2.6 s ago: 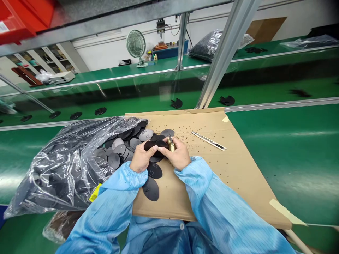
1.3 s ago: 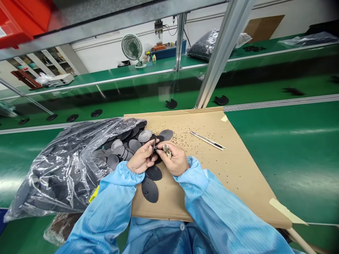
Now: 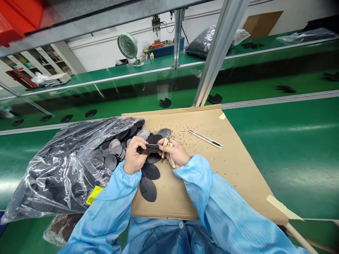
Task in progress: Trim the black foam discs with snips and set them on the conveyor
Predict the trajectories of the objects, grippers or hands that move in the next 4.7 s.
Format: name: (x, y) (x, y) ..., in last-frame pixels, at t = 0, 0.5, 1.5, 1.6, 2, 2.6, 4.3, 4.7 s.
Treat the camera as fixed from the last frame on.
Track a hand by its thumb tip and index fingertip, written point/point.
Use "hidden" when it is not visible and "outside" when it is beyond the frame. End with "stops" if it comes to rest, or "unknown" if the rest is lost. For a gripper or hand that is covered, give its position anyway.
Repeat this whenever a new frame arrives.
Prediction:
cream-handled snips: (168, 150) (168, 148) (180, 139) (180, 139) (178, 140) (165, 146) (162, 147) (155, 153)
stack of black foam discs: (150, 148) (152, 148) (116, 109) stops
stack of black foam discs: (165, 103) (165, 103) (167, 101) (167, 102) (160, 97) (141, 141) hidden (143, 148)
left hand: (152, 150)/(145, 150) (155, 150)/(151, 149) (164, 103)/(154, 99) (165, 106)/(157, 100) (155, 99)/(152, 97) (144, 139)/(140, 131) unknown
right hand: (159, 147)/(160, 143) (159, 146)/(161, 142) (177, 131)/(173, 133) (176, 131)/(173, 134) (173, 135)/(173, 130) (159, 148)/(157, 136) (159, 149)/(154, 142) (156, 155)/(151, 149)

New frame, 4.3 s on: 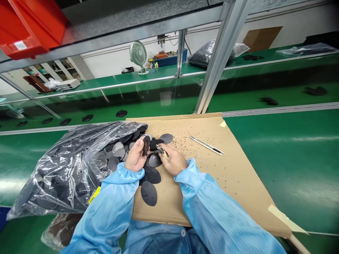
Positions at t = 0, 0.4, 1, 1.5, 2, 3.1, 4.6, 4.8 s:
cream-handled snips: (163, 152) (157, 157) (156, 157) (158, 160) (159, 162) (172, 147) (166, 156) (163, 156)
stack of black foam discs: hidden (145, 150) (148, 152) (139, 147) (137, 145) (156, 149) (154, 152) (154, 152)
right hand: (161, 154)/(156, 146) (158, 159)/(153, 153) (161, 161)/(154, 156) (155, 164)/(155, 159) (156, 167)/(155, 164) (161, 147)/(164, 146) (160, 153)/(156, 152) (160, 156)/(156, 152)

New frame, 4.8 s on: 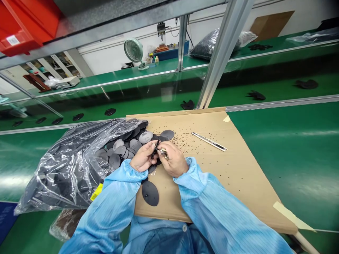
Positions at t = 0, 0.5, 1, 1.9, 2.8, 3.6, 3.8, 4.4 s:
cream-handled snips: (164, 153) (173, 146) (176, 144) (185, 139) (159, 149) stops
stack of black foam discs: (155, 149) (152, 138) (144, 126) (133, 110) stops
stack of black foam discs: (188, 105) (188, 105) (188, 105) (185, 99) (142, 144) stops
left hand: (156, 145)/(159, 143) (154, 135)/(150, 129) (154, 107)/(150, 101) (182, 109)/(169, 92) (145, 140)/(145, 137) (144, 140)/(144, 136) stops
right hand: (161, 153)/(156, 149) (167, 144)/(165, 141) (172, 141)/(171, 138) (179, 136)/(181, 133) (157, 151)/(156, 143) (163, 150)/(157, 145) (163, 152)/(158, 147) (160, 152)/(157, 146)

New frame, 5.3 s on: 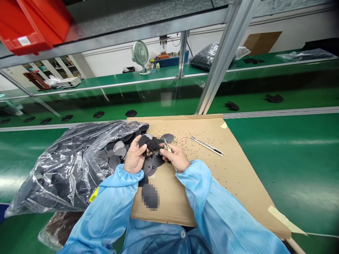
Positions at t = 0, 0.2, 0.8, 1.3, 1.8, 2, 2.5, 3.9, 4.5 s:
cream-handled snips: (167, 147) (165, 150) (157, 158) (158, 159) (158, 159) (161, 162) (146, 185) (157, 169) (153, 174)
stack of black foam discs: (148, 144) (147, 143) (146, 151) (148, 152) (145, 150) (139, 146) (139, 145) (131, 138) (135, 140)
black foam disc: (150, 196) (150, 196) (150, 196) (150, 196) (150, 196) (150, 196) (149, 198) (149, 180) (150, 180)
left hand: (147, 145)/(142, 136) (144, 143)/(143, 138) (148, 143)/(149, 143) (150, 145)/(151, 144) (148, 142)/(149, 142) (143, 144)/(144, 138) (141, 143)/(142, 138) (136, 139)/(131, 140) (140, 140)/(137, 141)
right hand: (160, 150)/(158, 146) (158, 153)/(156, 147) (155, 161)/(151, 154) (157, 161)/(153, 155) (158, 160)/(154, 158) (154, 169)/(156, 166) (147, 198)/(146, 183) (153, 182)/(155, 169) (157, 178)/(155, 175)

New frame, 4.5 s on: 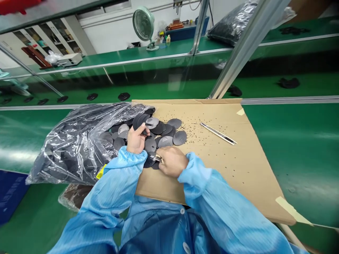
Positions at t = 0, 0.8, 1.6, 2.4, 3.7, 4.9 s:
cream-handled snips: (158, 158) (178, 136) (177, 138) (176, 141) (179, 142) (190, 133)
stack of black foam discs: (141, 123) (158, 132) (162, 135) (160, 133) (160, 137) hidden
left hand: (146, 123)/(143, 124) (162, 134)/(158, 129) (164, 139)/(164, 133) (161, 134)/(160, 128) (162, 139)/(152, 137) (163, 102)/(162, 95)
right hand: (162, 162)/(160, 159) (169, 135)/(171, 136) (165, 137)/(168, 134) (166, 137)/(164, 133) (169, 136)/(169, 133) (182, 128)/(188, 124)

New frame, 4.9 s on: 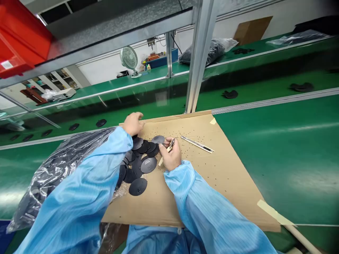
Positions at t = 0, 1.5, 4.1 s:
cream-handled snips: (168, 148) (156, 154) (141, 140)
left hand: (144, 123)/(142, 117) (135, 142)/(135, 144) (133, 138)/(146, 144)
right hand: (161, 145)/(166, 140) (149, 153)/(150, 147) (137, 147)/(132, 147)

